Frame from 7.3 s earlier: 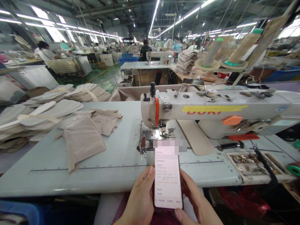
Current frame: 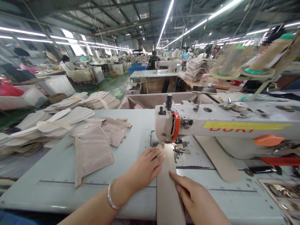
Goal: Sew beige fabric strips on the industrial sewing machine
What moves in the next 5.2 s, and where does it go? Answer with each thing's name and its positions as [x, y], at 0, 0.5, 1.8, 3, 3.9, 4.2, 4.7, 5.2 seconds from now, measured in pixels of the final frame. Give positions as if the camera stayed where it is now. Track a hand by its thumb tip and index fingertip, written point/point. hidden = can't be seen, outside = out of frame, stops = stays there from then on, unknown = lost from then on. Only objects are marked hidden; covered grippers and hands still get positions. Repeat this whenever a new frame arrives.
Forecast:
beige fabric strip: [167, 186] [168, 186] [167, 184] [175, 192] [175, 191] [175, 189] [168, 170] [166, 158]
beige zippered fabric panel: [94, 152] [94, 152] [118, 170] [153, 184] [151, 171] [151, 165] [150, 151] [148, 138]
left hand: [160, 167]/[166, 158] [160, 165]/[166, 156] [124, 137]/[128, 138] [160, 149]/[163, 149] [164, 217]/[170, 199] [162, 198]/[170, 192] [159, 180]/[168, 176] [160, 161]/[166, 161]
right hand: [179, 185]/[169, 174] [179, 180]/[170, 171] [172, 164]/[164, 156] [172, 164]/[165, 153] stops

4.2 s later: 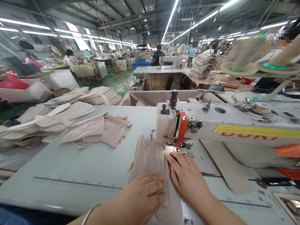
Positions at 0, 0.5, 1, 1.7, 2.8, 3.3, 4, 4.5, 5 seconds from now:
beige fabric strip: [175, 197] [169, 175] [167, 161] hidden hidden hidden hidden hidden hidden
beige fabric strip: [228, 166] [228, 166] [228, 166] [228, 166] [228, 166] [226, 177] [166, 186] hidden hidden
beige zippered fabric panel: [150, 170] [149, 153] [148, 139] [148, 130] [147, 127] [148, 103] hidden hidden hidden
beige zippered fabric panel: [85, 130] [85, 130] [85, 130] [85, 130] [85, 130] [85, 130] [85, 130] [85, 130] [67, 125]
left hand: [161, 207]/[170, 200] [159, 185]/[168, 181] [161, 164]/[166, 164] [159, 148]/[164, 151] [159, 146]/[162, 147] [157, 151]/[162, 146] [161, 163]/[167, 154] [137, 146]/[145, 140] [66, 123]/[74, 124]
right hand: [174, 167]/[166, 155] [174, 167]/[166, 155] [174, 167]/[166, 155] [174, 164]/[167, 150] [205, 167]/[199, 160] [232, 183]/[228, 165] [180, 202]/[174, 180] unknown

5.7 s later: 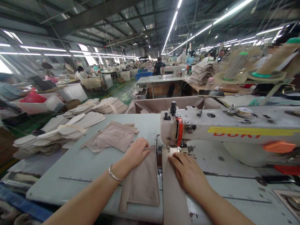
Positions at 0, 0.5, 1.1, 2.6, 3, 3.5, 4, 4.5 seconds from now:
beige fabric strip: [173, 189] [180, 196] [182, 199] [181, 196] [180, 195] [176, 175] [172, 164] hidden
beige zippered fabric panel: [142, 176] [155, 189] [157, 189] [156, 174] [158, 170] [157, 155] [154, 143] [153, 134]
left hand: [150, 150]/[149, 149] [166, 154]/[167, 155] [165, 151]/[166, 153] [172, 203]/[175, 196] [170, 201]/[174, 199] [166, 182]/[174, 181] [166, 165]/[172, 165] [165, 152]/[169, 154]

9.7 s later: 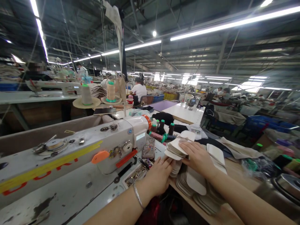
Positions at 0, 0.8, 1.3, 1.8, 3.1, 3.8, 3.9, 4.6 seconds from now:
stack of beige fabric strips: [180, 146] [146, 198] [88, 192] [75, 212] [76, 204] stops
left hand: [170, 179]/[177, 161] outside/[144, 189] [85, 178]/[83, 173] [63, 199]/[63, 207] outside unknown
right hand: [185, 156]/[179, 146] [153, 174]/[154, 157] [92, 203]/[99, 176] [90, 221]/[96, 194] outside outside outside outside

